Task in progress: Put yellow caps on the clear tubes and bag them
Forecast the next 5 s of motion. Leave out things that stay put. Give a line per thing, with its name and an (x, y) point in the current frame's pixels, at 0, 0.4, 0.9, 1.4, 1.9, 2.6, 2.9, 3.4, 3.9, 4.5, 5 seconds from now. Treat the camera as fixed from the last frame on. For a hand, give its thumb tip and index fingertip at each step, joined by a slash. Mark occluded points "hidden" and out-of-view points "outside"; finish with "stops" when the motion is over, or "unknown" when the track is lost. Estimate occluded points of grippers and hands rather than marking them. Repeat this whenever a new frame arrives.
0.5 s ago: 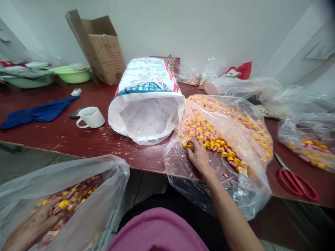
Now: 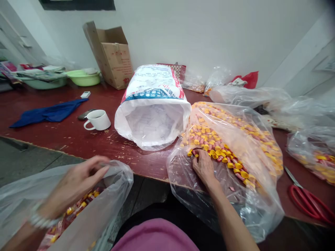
pair of clear tubes: hidden hidden hidden hidden (162, 169) (167, 181) (171, 177) (175, 177) (176, 180) (173, 186) (164, 191)
yellow cap with pink insert: hidden hidden hidden (202, 154) (180, 165) (170, 173) (174, 171) (179, 171) (182, 176) (176, 181) (162, 178)
yellow cap with pink insert: hidden hidden hidden hidden hidden hidden hidden (194, 163) (198, 171) (185, 183) (171, 177)
left hand: (117, 157)/(119, 153) (157, 127)/(154, 126) (149, 125)/(151, 118) (154, 133)/(158, 131) (166, 174)/(169, 170) (172, 189)/(170, 182) (177, 181)/(176, 174) (182, 179)/(181, 172) (185, 186)/(185, 179) (189, 193)/(186, 186) (175, 188)/(171, 192)
right hand: (197, 157)/(194, 151) (200, 155)/(199, 151) (200, 154)/(198, 151) (200, 152)/(202, 150) (180, 167)/(177, 158) (189, 154)/(192, 151) (194, 150)/(192, 149) (193, 164)/(192, 158) (196, 171)/(194, 168) (180, 190)/(178, 182) (158, 205)/(168, 171)

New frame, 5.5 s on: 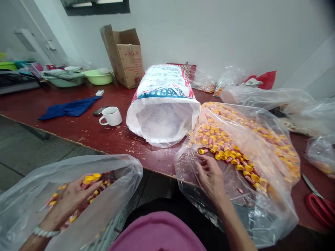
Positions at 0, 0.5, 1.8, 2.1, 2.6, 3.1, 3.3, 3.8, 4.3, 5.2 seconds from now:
pair of clear tubes: hidden hidden (165, 132) (169, 162) (176, 171) (185, 175) (183, 173) (184, 177) (181, 182) hidden
yellow cap with pink insert: hidden hidden (213, 160) (189, 161) (185, 167) (193, 171) (191, 169) hidden hidden hidden
yellow cap with pink insert: hidden hidden hidden hidden hidden hidden (220, 156) (194, 173) (181, 177) hidden
right hand: (195, 164)/(195, 157) (204, 162)/(204, 157) (211, 160)/(212, 156) (191, 165)/(186, 155) (192, 176)/(191, 166) (215, 154)/(216, 152) (218, 157)/(219, 154) (197, 178)/(187, 169) (188, 193)/(183, 178) (201, 156)/(198, 149)

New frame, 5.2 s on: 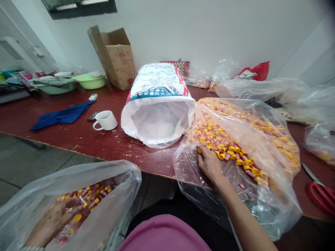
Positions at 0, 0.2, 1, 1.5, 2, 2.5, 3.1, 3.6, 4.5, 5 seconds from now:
pair of clear tubes: hidden hidden hidden (154, 138) (174, 164) (176, 167) (179, 170) (174, 175) (176, 179) (178, 179)
yellow cap with pink insert: hidden hidden hidden hidden (188, 160) (183, 165) (179, 163) (173, 160) (175, 167) (177, 169)
right hand: (200, 154)/(197, 147) (201, 153)/(197, 148) (201, 153)/(198, 149) (209, 150)/(207, 149) (190, 160)/(189, 155) (186, 166)/(184, 167) (190, 171)/(185, 160) (186, 176)/(187, 160) (212, 156)/(216, 151) (223, 161)/(222, 161)

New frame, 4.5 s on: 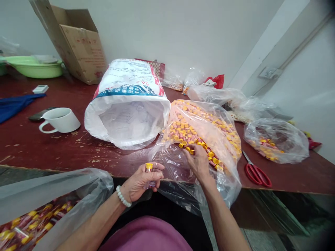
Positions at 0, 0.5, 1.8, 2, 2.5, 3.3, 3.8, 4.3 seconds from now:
pair of clear tubes: (150, 178) (153, 178) (150, 189) (150, 189) hidden hidden hidden hidden
yellow cap with pink insert: (149, 167) (151, 169) (150, 174) (150, 176) hidden hidden hidden hidden
yellow cap with pink insert: hidden (196, 154) (159, 171) (158, 175) hidden hidden hidden hidden
left hand: (163, 175)/(164, 169) (165, 176)/(165, 169) (163, 183)/(167, 183) (162, 184)/(164, 183) unknown
right hand: (183, 152)/(186, 148) (192, 156)/(192, 155) (149, 203)/(156, 168) (146, 201)/(154, 171) (183, 156)/(186, 147) (191, 154)/(191, 150) (192, 155)/(192, 154) (195, 153)/(196, 147)

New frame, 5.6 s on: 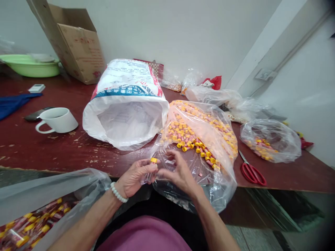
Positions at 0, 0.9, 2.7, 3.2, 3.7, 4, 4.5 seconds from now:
pair of clear tubes: (149, 175) (157, 174) (115, 189) hidden hidden hidden hidden
yellow cap with pink insert: (154, 161) hidden (112, 181) hidden hidden hidden hidden
yellow cap with pink insert: hidden (164, 169) (122, 174) hidden hidden hidden hidden
left hand: (157, 167)/(159, 163) (166, 176)/(166, 176) (127, 180)/(127, 180) unknown
right hand: (164, 167)/(169, 154) (166, 172)/(158, 164) (136, 196)/(143, 160) (185, 147)/(190, 140) (181, 151)/(182, 147) stops

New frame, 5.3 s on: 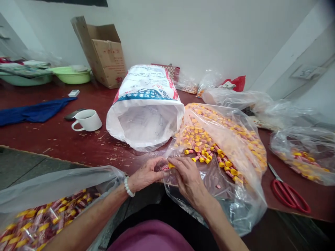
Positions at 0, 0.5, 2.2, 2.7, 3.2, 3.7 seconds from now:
pair of clear tubes: (160, 168) (162, 164) (163, 187) hidden hidden hidden
yellow cap with pink insert: (170, 166) (167, 160) (163, 178) hidden hidden hidden
left hand: (170, 172)/(171, 167) (170, 169)/(169, 162) (174, 190)/(174, 184) unknown
right hand: (176, 169)/(170, 158) (183, 164)/(181, 157) (158, 194)/(161, 168) (193, 164)/(194, 155) (201, 162)/(203, 156) (201, 165)/(191, 155)

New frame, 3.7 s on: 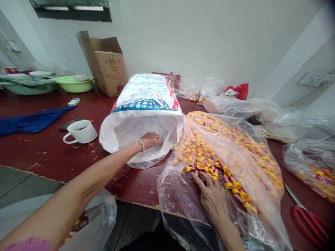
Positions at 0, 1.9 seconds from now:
right hand: (204, 186)/(193, 173) (161, 220)/(169, 191)

